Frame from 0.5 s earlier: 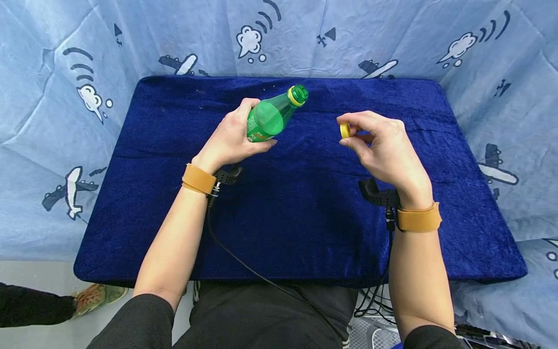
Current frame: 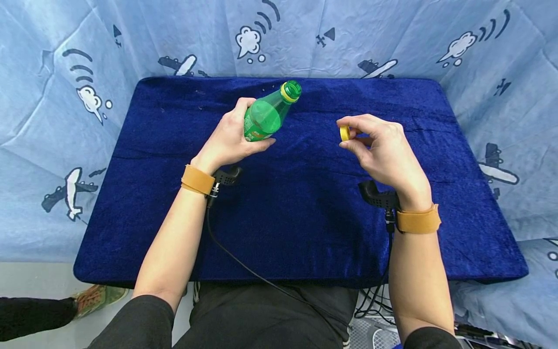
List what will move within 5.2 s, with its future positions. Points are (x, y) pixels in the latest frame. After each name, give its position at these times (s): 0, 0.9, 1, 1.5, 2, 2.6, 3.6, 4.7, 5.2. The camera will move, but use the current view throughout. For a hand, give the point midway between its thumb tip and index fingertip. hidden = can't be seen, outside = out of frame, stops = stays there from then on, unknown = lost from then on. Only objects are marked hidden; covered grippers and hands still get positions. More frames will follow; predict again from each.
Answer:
green plastic soda bottle: (263, 117) (259, 117) (257, 117) (253, 122) (251, 126) (251, 124) (246, 127) stops
yellow bottle cap: (344, 133) (345, 138) (346, 139) (345, 142) (347, 142) (347, 143) (346, 155) (336, 177) (335, 181)
left hand: (277, 125) (275, 122) (274, 122) (269, 125) (267, 128) (267, 127) (258, 124) (239, 123) (239, 122)
right hand: (352, 136) (352, 141) (353, 141) (353, 144) (353, 145) (354, 147) (353, 157) (345, 177) (344, 184)

